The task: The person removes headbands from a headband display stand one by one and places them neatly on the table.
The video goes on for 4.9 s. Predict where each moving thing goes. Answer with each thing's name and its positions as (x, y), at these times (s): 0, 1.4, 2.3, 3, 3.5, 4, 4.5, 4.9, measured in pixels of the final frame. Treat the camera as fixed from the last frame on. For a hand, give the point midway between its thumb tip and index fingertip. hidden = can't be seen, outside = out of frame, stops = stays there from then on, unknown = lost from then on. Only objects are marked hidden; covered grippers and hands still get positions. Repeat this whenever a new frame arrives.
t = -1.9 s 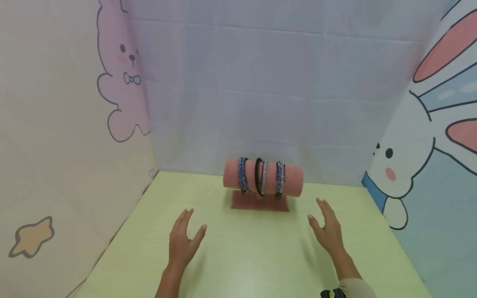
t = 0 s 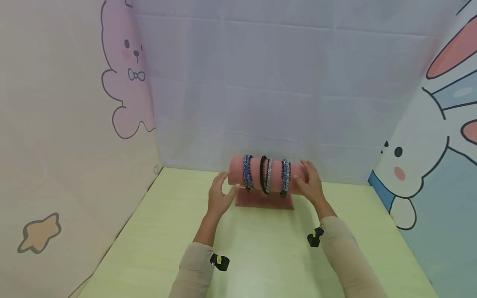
blue beaded black headband: (245, 172) (245, 172) (245, 172) (245, 173) (237, 172) (234, 173) (232, 173) (230, 172)
left hand: (233, 178) (239, 168) (244, 167) (245, 170) (238, 171) (235, 170) stops

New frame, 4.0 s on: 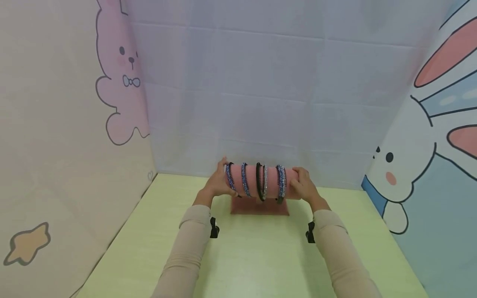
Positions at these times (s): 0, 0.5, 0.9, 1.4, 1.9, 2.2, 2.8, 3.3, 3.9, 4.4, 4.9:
blue beaded black headband: (230, 179) (228, 178) (225, 178) (223, 178) (219, 181) (218, 191) (223, 188) (220, 184) (218, 185) (210, 187) (202, 190)
left hand: (230, 175) (230, 176) (227, 176) (224, 179) (220, 182) (224, 183) (222, 179) (220, 175) (215, 179) (208, 182) (201, 183)

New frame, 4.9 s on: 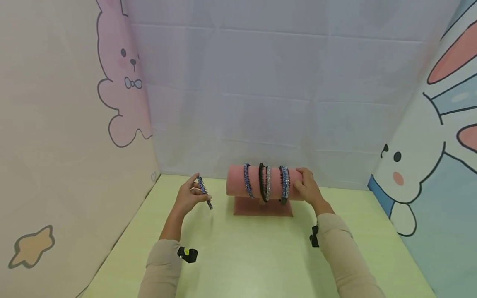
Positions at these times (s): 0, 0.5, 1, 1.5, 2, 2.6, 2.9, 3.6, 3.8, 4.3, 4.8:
blue beaded black headband: (204, 191) (195, 198) (181, 203) (175, 206) (165, 210) (161, 214) (160, 213) (158, 216) (159, 218) (158, 226) (157, 227)
left hand: (203, 185) (191, 192) (178, 198) (172, 201) (162, 206) (157, 206) (158, 204) (156, 206) (158, 209) (158, 223) (159, 225)

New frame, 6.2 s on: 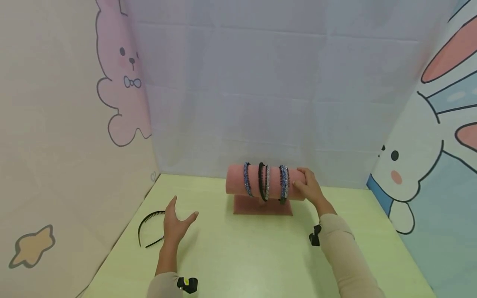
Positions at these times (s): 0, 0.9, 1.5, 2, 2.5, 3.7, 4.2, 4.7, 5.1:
blue beaded black headband: (247, 179) (247, 179) (247, 179) (247, 179) (247, 179) (246, 177) (245, 177) (242, 178) (238, 177)
left hand: (185, 205) (220, 195) (225, 191) (233, 182) (240, 173) (247, 176) (247, 177) (245, 177) (241, 178)

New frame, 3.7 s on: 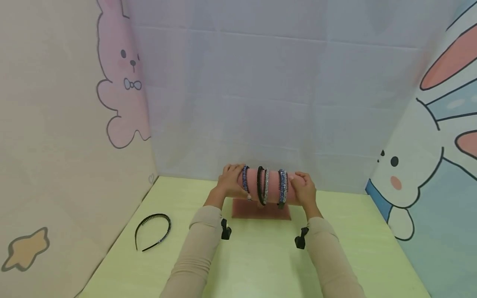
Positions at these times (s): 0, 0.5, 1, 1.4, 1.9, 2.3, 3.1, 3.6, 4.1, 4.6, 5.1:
blue beaded black headband: (245, 180) (245, 181) (241, 182) (238, 181) (237, 181) (231, 180) (221, 185) (218, 189) (219, 203) (215, 211) (209, 223)
left hand: (247, 180) (247, 180) (244, 181) (240, 181) (239, 182) (234, 181) (221, 185) (219, 189) (217, 200) (216, 205) (209, 213)

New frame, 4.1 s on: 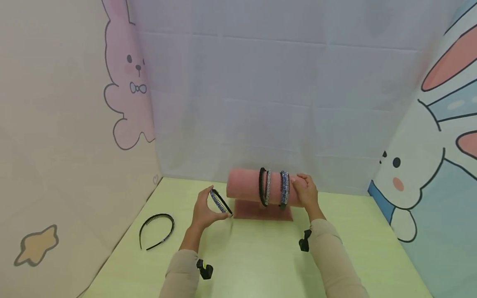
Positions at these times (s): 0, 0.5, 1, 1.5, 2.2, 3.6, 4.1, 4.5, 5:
blue beaded black headband: (221, 203) (217, 211) (211, 222) (203, 233) (194, 240) (192, 233) stops
left hand: (219, 200) (218, 205) (211, 212) (205, 222) (196, 228) (197, 222) stops

